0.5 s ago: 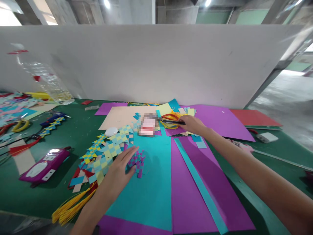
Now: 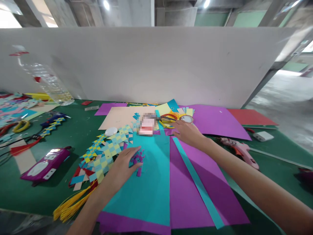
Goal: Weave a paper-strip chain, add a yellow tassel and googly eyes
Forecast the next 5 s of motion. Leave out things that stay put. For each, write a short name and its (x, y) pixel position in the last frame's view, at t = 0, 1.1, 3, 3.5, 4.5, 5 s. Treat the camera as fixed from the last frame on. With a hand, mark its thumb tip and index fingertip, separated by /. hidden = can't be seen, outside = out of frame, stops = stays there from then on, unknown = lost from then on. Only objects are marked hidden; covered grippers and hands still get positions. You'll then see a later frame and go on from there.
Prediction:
long teal paper strip: (195, 176) (202, 174) (171, 125) stops
teal-purple woven paper piece: (136, 159) (132, 167) (154, 166) (163, 160) (179, 152) (179, 154)
teal-purple woven paper piece: hidden hidden hidden (190, 172) (193, 158) (192, 161)
left hand: (142, 161)/(140, 148) (140, 176)/(145, 163) (162, 179)/(160, 171) (193, 156)/(189, 151) (184, 149)/(184, 146) (179, 150)/(183, 146)
right hand: (175, 131)/(172, 127) (185, 163)/(188, 159) unknown

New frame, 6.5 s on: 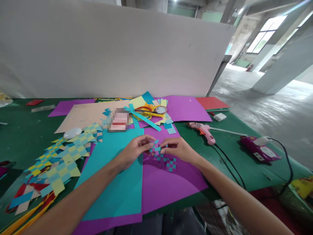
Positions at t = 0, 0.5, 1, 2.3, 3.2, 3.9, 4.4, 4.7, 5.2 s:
teal-purple woven paper piece: (156, 149) (156, 144) (160, 157) (154, 148) (157, 149) (161, 147) (159, 148) stops
teal-purple woven paper piece: (171, 165) (171, 165) (171, 164) (184, 181) stops
teal-purple woven paper piece: (160, 157) (160, 157) (160, 157) (162, 156) (166, 138) stops
teal-purple woven paper piece: hidden hidden hidden (158, 147) (159, 135) stops
left hand: (155, 143)/(155, 142) (155, 142)/(154, 141) (159, 153)/(162, 145) (156, 144)/(156, 137) (157, 144)/(157, 142) (162, 154)/(162, 142) (159, 154)/(162, 146) (158, 152)/(161, 146) (157, 150)/(160, 143)
right hand: (159, 150)/(159, 150) (162, 154)/(160, 147) (173, 168)/(163, 141) (165, 160)/(164, 150) (161, 152)/(161, 149) (165, 152)/(166, 152) (164, 152)/(164, 154) (173, 135)/(173, 137) (199, 132)/(208, 133)

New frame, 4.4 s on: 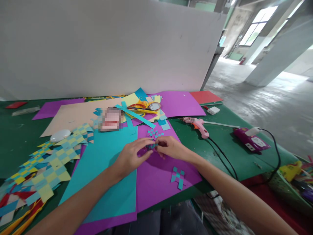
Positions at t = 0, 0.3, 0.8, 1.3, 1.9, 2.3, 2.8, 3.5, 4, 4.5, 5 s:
pink hot glue gun: (197, 124) (197, 124) (196, 123) (180, 119) (165, 129) stops
left hand: (152, 152)/(155, 144) (151, 150)/(154, 143) (149, 148)/(153, 141) (149, 148)/(154, 141) (148, 147)/(152, 139) (149, 146)/(153, 139) (149, 145)/(152, 139) stops
right hand: (157, 149)/(157, 151) (165, 132)/(166, 134) (193, 128)/(202, 127) (183, 127)/(186, 121) (173, 135)/(174, 130) (172, 134)/(173, 130) stops

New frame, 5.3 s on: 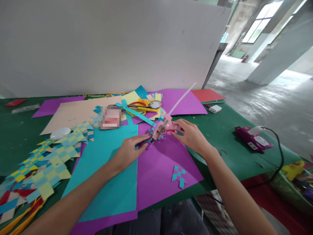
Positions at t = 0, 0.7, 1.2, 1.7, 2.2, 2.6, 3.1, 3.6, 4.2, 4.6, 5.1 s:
pink hot glue gun: (165, 126) (195, 115) (196, 123) (198, 125) stops
teal-purple woven paper piece: (150, 142) (149, 138) (150, 139) (153, 146) (153, 147) (154, 149) (154, 152) (154, 154) (153, 154) (151, 152) (152, 151)
left hand: (148, 143)/(151, 136) (148, 143)/(151, 134) (149, 141)/(153, 138) (152, 148)/(154, 145) (152, 146)/(153, 143) (153, 148)/(153, 148) (154, 150)/(152, 152) (154, 151)/(152, 153) (152, 151)/(150, 153) (151, 149)/(149, 151) (150, 147)/(147, 150)
right hand: (173, 133)/(172, 126) (195, 121)/(200, 119) (191, 121)/(196, 119) (169, 133)/(167, 135) (165, 135)/(160, 132) (155, 151)/(156, 147) (156, 152)/(156, 151) (156, 151)/(156, 151) (169, 127)/(166, 130) (154, 151)/(151, 147) (184, 117)/(182, 127)

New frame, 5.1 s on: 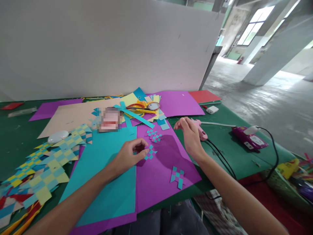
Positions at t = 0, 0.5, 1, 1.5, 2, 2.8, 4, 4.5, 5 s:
pink hot glue gun: (195, 126) (195, 126) (195, 126) (195, 126) (195, 126) (195, 126) (189, 115) (162, 127) (161, 127)
teal-purple woven paper piece: (150, 153) (152, 152) (152, 152) (152, 152) (151, 152) (143, 134) (143, 139) stops
left hand: (149, 149)/(146, 152) (148, 153)/(150, 156) (144, 150)/(153, 149) (151, 149)/(147, 157) (150, 149)/(143, 158) (140, 134)/(136, 142) (144, 139)/(140, 149) stops
right hand: (181, 119)/(180, 128) (173, 124)/(168, 125) (154, 147)/(160, 152) (153, 149)/(160, 153) (155, 144)/(157, 149) (173, 136)/(164, 137) (189, 121)/(194, 119) (168, 133)/(171, 127) (166, 134)/(168, 127)

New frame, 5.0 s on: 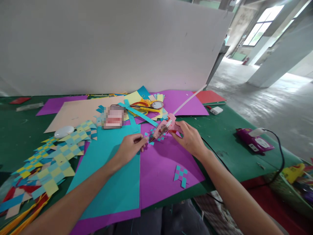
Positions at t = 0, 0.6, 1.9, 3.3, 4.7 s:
pink hot glue gun: (167, 125) (166, 127) (168, 126) (168, 125) (197, 123)
teal-purple woven paper piece: (149, 138) (149, 138) (149, 139) (150, 140) (145, 132)
left hand: (149, 138)/(146, 147) (148, 138)/(145, 147) (148, 138)/(145, 147) (149, 138)/(146, 148) (143, 132)/(141, 141)
right hand: (171, 133)/(173, 126) (171, 133)/(172, 127) (173, 133)/(174, 126) (172, 133)/(174, 126) (194, 126)/(201, 127)

